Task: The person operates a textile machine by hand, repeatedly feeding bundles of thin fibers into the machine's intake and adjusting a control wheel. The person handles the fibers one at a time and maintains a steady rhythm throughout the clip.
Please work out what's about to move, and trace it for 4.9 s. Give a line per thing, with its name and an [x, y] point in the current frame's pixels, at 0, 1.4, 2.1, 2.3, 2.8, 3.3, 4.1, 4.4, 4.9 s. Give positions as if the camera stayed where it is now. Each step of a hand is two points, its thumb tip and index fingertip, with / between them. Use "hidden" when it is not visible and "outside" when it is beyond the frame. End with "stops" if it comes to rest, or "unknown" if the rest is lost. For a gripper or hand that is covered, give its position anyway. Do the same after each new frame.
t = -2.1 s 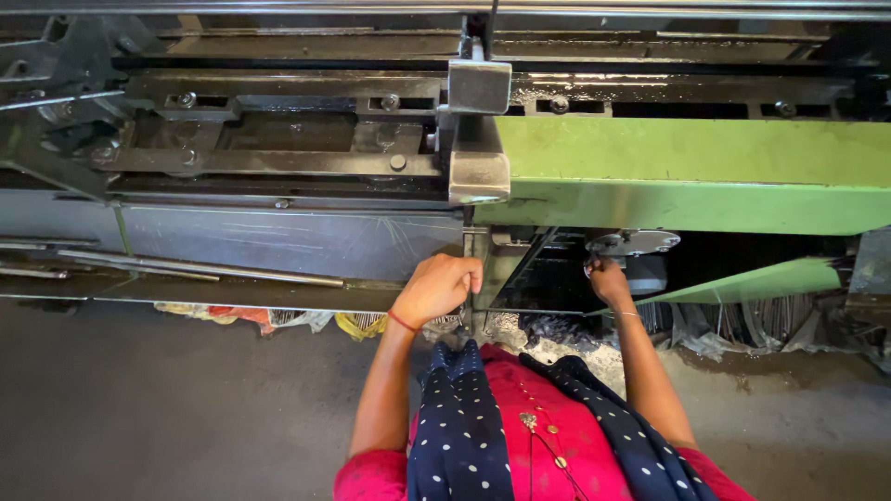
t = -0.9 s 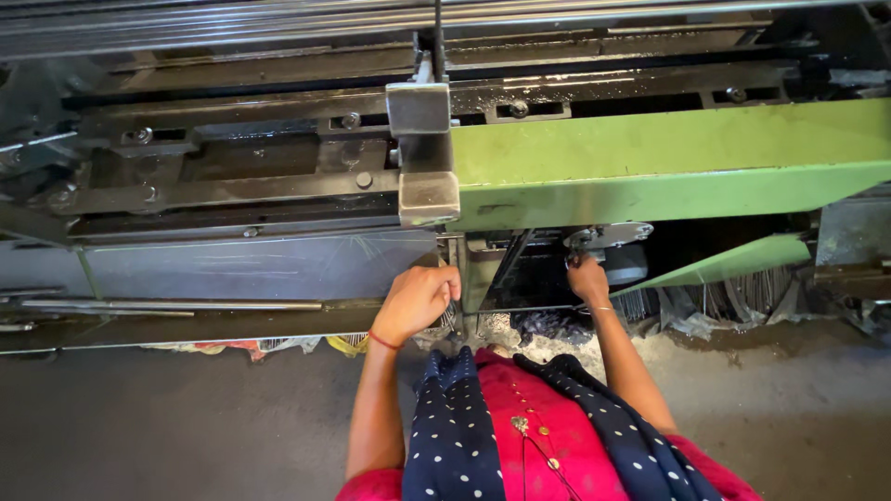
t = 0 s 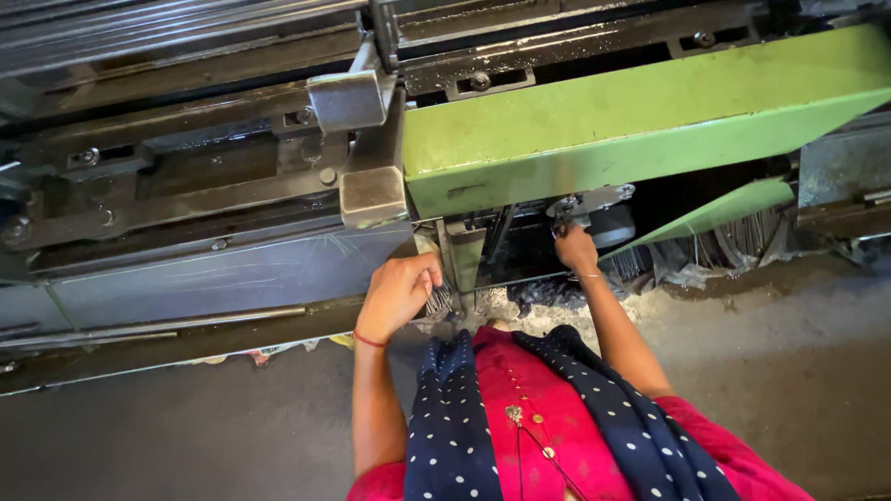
left hand: [427, 280]/[434, 280] [430, 273]/[436, 271] [433, 258]/[445, 258] [423, 249]/[438, 253] [403, 249]/[420, 249] [412, 247]/[430, 247] [451, 243]/[448, 237] [448, 239]/[441, 236] [447, 242]/[435, 241]
right hand: [559, 226]/[563, 227] [557, 227]/[561, 229] [561, 230]/[562, 230] [564, 232]/[563, 231] [563, 234]/[562, 236] [566, 241]/[568, 241] [556, 246]/[556, 242] [560, 244]/[558, 241] [565, 244]/[562, 239]

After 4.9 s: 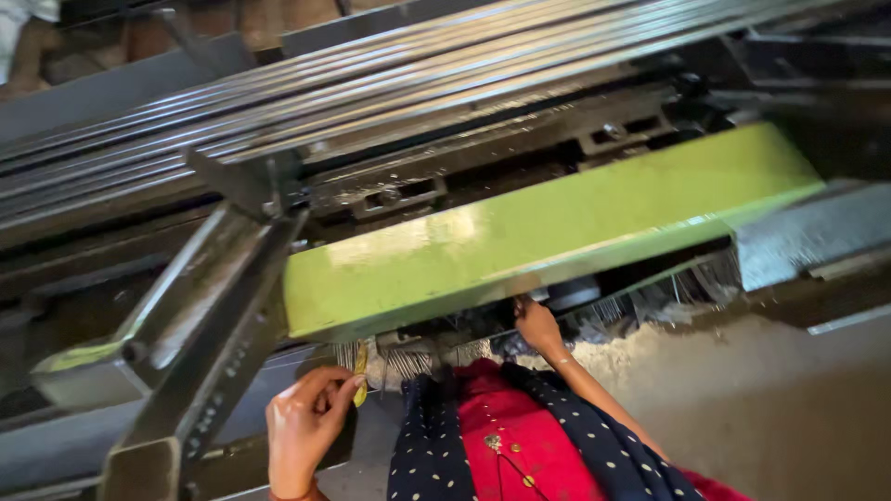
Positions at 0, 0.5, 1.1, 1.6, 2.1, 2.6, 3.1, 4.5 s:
metal control wheel lever: [522, 299] [526, 300] [523, 294] [518, 287] [512, 283] [512, 287] [516, 284] [521, 286]
left hand: [357, 379]/[344, 378] [337, 369]/[331, 370] [341, 374]/[334, 378] [352, 402]/[336, 400] [342, 417]/[333, 413] [344, 412]/[333, 412] [340, 409]/[333, 402] [338, 397]/[332, 395]

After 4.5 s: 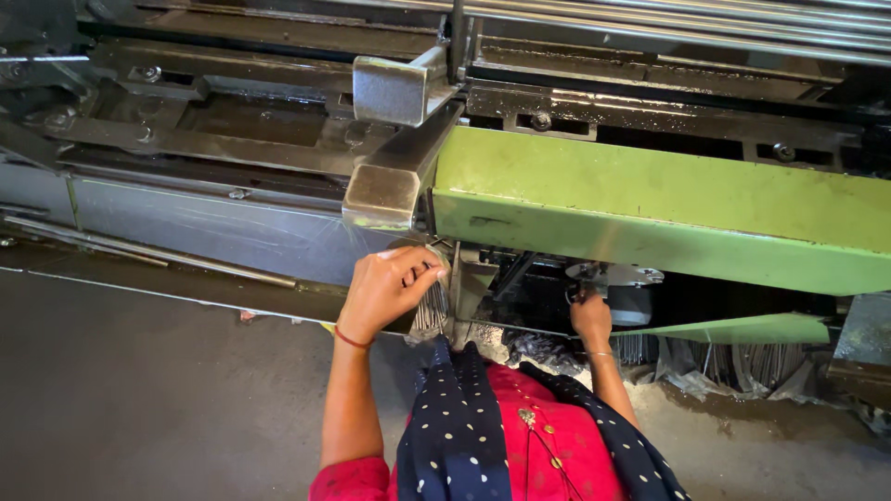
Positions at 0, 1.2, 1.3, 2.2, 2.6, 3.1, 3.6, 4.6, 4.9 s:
metal control wheel lever: [585, 285] [648, 288] [649, 291] [610, 281] [582, 280] [590, 274] [589, 270] [582, 281] [568, 278]
left hand: [441, 271]/[434, 268] [451, 286]/[442, 277] [450, 286]/[443, 278] [440, 297]/[435, 294] [434, 298]/[429, 292] [435, 293]/[431, 287] [431, 293]/[427, 289] [423, 303]/[419, 299] [425, 301]/[421, 298]
right hand: [579, 298]/[582, 290] [650, 292]/[645, 295] [651, 295]/[645, 297] [598, 283]/[596, 280] [575, 285]/[583, 280] [585, 276]/[591, 268] [588, 273]/[592, 265] [586, 281]/[580, 278] [565, 281]/[562, 275]

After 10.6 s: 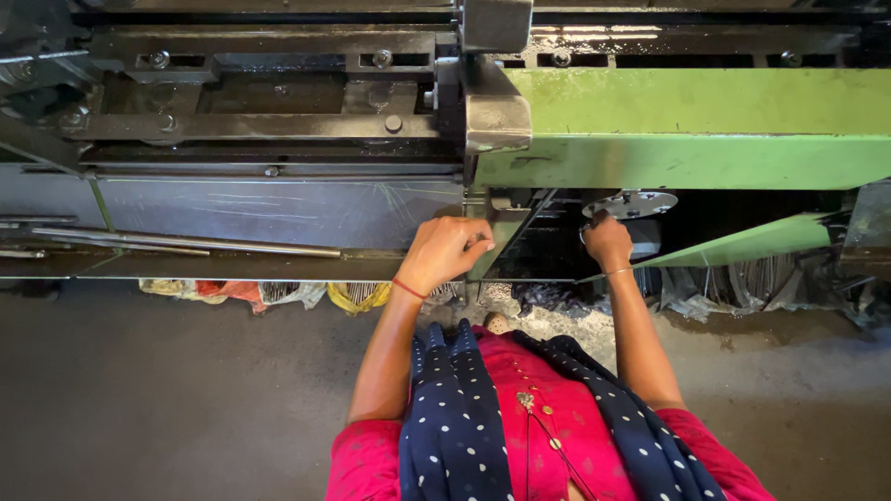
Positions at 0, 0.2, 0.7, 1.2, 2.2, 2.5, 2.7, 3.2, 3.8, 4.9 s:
right hand: [589, 225]/[595, 220] [588, 225]/[595, 221] [590, 225]/[596, 219] [574, 236]/[575, 230] [604, 213]/[600, 207] [597, 206]/[592, 202] [596, 205]/[596, 207] [596, 207]/[602, 204] [599, 211]/[610, 207] [603, 212]/[606, 208]

